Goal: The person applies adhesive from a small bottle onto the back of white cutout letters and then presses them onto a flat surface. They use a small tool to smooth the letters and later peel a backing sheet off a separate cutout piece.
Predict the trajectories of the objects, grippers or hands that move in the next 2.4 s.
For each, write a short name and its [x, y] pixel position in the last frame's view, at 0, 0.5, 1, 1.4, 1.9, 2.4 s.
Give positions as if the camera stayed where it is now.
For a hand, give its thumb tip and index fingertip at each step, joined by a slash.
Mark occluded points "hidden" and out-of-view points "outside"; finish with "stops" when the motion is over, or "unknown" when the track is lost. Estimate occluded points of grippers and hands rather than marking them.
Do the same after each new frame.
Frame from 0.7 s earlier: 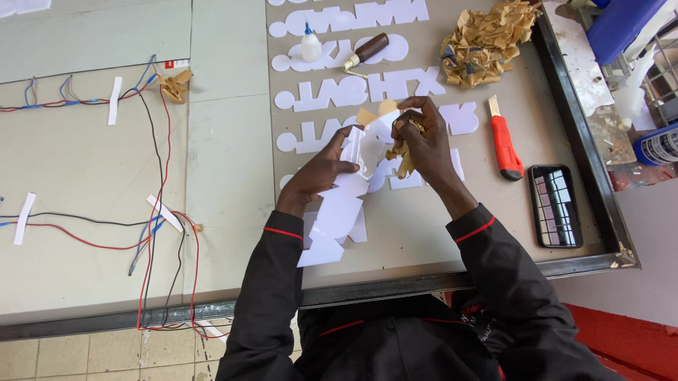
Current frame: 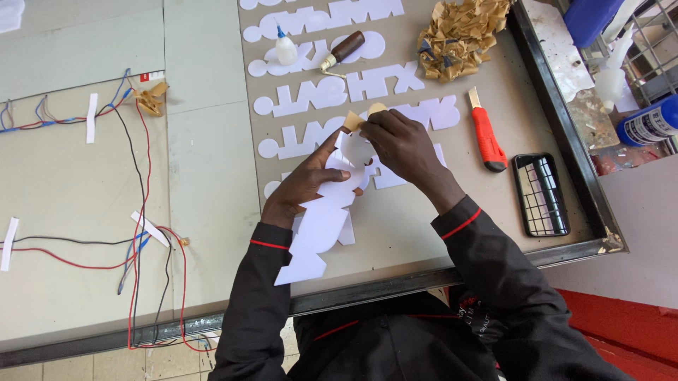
white cutout letter piece: [328, 210] [320, 216] [320, 217] [313, 216] stops
brown backing paper: [363, 117] [354, 132] [356, 135] [352, 135] [354, 135] [349, 139]
right hand: [366, 136]/[363, 135] [365, 142]/[360, 144] [365, 142]/[359, 144] [362, 147]/[357, 145] [364, 145]/[361, 145] [358, 150]/[359, 154]

